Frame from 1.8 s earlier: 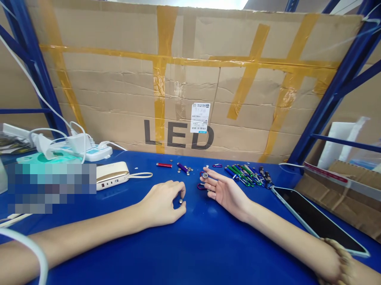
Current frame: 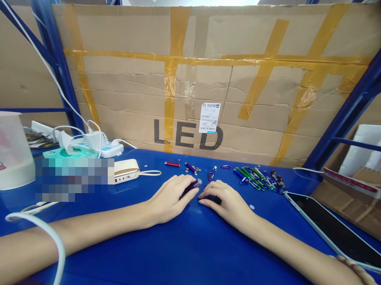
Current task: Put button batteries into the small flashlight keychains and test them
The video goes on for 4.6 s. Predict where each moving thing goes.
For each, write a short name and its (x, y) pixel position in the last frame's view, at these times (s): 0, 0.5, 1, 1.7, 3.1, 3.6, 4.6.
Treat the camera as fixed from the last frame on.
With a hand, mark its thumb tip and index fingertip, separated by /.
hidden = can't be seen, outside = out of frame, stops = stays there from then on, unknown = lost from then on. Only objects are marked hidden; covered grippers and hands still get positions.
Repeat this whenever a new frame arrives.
purple mini flashlight: (193, 184) (195, 184) (196, 184) (197, 190) (185, 177) (190, 197) (194, 201)
silver button battery: (198, 199) (203, 201) (206, 184) (204, 190) hidden hidden hidden
left hand: (198, 188)/(196, 190) (197, 187)/(199, 188) (197, 188)/(200, 186) (200, 193)/(200, 197) (193, 178)/(188, 185) (193, 197)/(189, 202) (194, 202)/(191, 205)
right hand: (199, 201)/(197, 201) (200, 203)/(198, 200) (208, 188)/(203, 187) (207, 195)/(202, 194) (214, 184)/(210, 171) (208, 201)/(205, 176) (216, 183)/(214, 184)

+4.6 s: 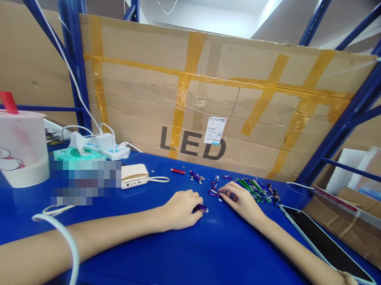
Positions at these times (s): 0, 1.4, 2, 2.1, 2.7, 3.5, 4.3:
purple mini flashlight: (201, 208) (199, 206) (196, 196) (193, 195) (192, 198) (190, 191) (180, 181)
left hand: (201, 209)/(199, 212) (201, 206)/(198, 209) (201, 195)/(197, 207) (199, 194)/(196, 207) (197, 195)/(190, 209) (194, 191)/(185, 203) (187, 177)/(180, 192)
right hand: (222, 193)/(219, 193) (202, 185)/(198, 187) (200, 199)/(191, 194) (198, 202)/(191, 201) (195, 203)/(195, 210) (202, 184)/(197, 179) (198, 196)/(197, 193)

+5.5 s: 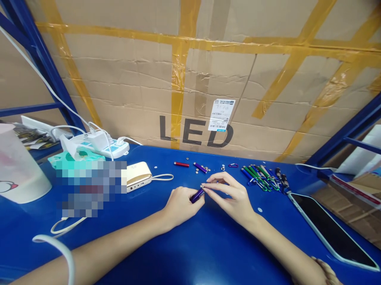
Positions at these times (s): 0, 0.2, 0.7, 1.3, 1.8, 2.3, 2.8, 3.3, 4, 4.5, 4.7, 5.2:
purple mini flashlight: (197, 195) (195, 192) (195, 194) (207, 218) (198, 194) (200, 196) (198, 189) (197, 187) (193, 185) (192, 189) (189, 189) (195, 192)
silver button battery: hidden hidden hidden hidden hidden (205, 186) (211, 175) (201, 184) hidden hidden hidden hidden
left hand: (201, 195)/(190, 206) (200, 192)/(189, 203) (199, 195)/(192, 204) (216, 218)/(200, 226) (207, 192)/(205, 197) (209, 197)/(204, 202) (201, 183)/(200, 191) (199, 180)/(197, 190) (196, 173)/(192, 188) (200, 178)/(193, 190) (198, 177)/(187, 194) (200, 178)/(188, 202)
right hand: (208, 189)/(201, 186) (208, 190)/(202, 187) (204, 194)/(201, 191) (196, 196)/(193, 173) (205, 185)/(201, 178) (205, 187)/(206, 186) (214, 178)/(209, 176) (207, 188)/(198, 187) (222, 172)/(220, 162) (223, 175)/(218, 176) (222, 171)/(219, 174) (201, 187)/(196, 187)

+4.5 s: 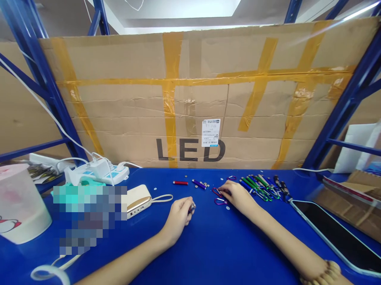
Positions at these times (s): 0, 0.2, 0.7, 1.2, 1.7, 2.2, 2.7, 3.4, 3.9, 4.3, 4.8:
purple mini flashlight: (191, 208) (188, 208) (194, 210) (196, 223) (197, 223) (196, 209) (188, 195) (184, 191) (183, 192) (183, 198) (183, 198)
flashlight end cap with ring: hidden hidden (199, 207) (199, 222) (199, 223) (199, 207) (190, 191) (186, 186) (185, 186) (184, 191) (184, 192)
purple carabiner clip: (220, 201) (220, 201) (220, 201) (220, 201) (220, 201) (220, 201) (220, 201) (220, 201) (221, 198) (210, 201) (223, 196)
left hand: (196, 195)/(192, 209) (195, 194)/(186, 214) (196, 195)/(189, 222) (199, 206)/(190, 230) (199, 210)/(197, 234) (197, 201)/(197, 221) (187, 192)/(192, 203) (187, 190)/(188, 197) (189, 190)/(188, 197) (195, 192)/(189, 203) (195, 193)/(189, 203)
right hand: (222, 191)/(217, 191) (220, 186)/(217, 189) (198, 204)/(195, 205) (201, 221)/(200, 227) (195, 224)/(206, 242) (199, 206)/(205, 224) (227, 180)/(225, 181) (224, 203)/(221, 203) (221, 200)/(220, 200) (211, 199)/(209, 197) (237, 185)/(228, 181)

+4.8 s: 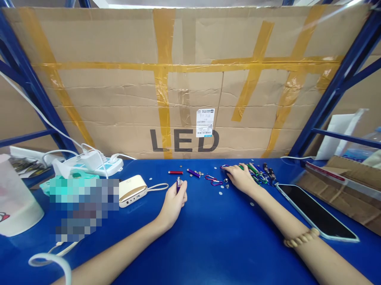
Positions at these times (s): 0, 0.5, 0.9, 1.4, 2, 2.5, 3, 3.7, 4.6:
purple carabiner clip: (224, 167) (223, 167) (223, 166) (219, 167) (219, 167) (222, 171) (222, 169) (187, 219) (189, 196)
right hand: (229, 172)/(221, 169) (230, 169)/(222, 168) (226, 171)/(219, 168) (222, 172)/(217, 166) (223, 169)/(216, 165) (223, 173)/(218, 173) (224, 168)/(218, 167) (193, 219)/(187, 201) (189, 193)/(190, 193)

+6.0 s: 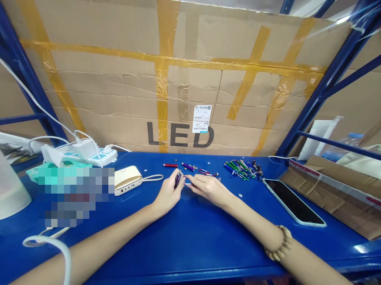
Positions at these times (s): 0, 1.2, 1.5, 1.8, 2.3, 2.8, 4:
purple mini flashlight: (177, 180) (179, 183) (183, 187) (180, 185) (182, 185) (229, 155) (251, 164)
flashlight end cap with ring: (180, 175) (183, 177) (187, 183) (183, 181) (188, 183) (224, 152) hidden
purple carabiner clip: (188, 184) (192, 173) (189, 177) (188, 177) (195, 184) (218, 154) hidden
left hand: (186, 178)/(181, 183) (189, 180)/(180, 188) (186, 186)/(185, 191) (183, 182)/(181, 190) (183, 186)/(181, 186) (183, 184)/(182, 181) (183, 183)/(183, 180)
right hand: (190, 185)/(185, 178) (194, 176)/(191, 177) (193, 179)/(188, 176) (192, 179)/(187, 178) (189, 187)/(184, 184) (224, 154)/(222, 152) (249, 164)/(250, 165)

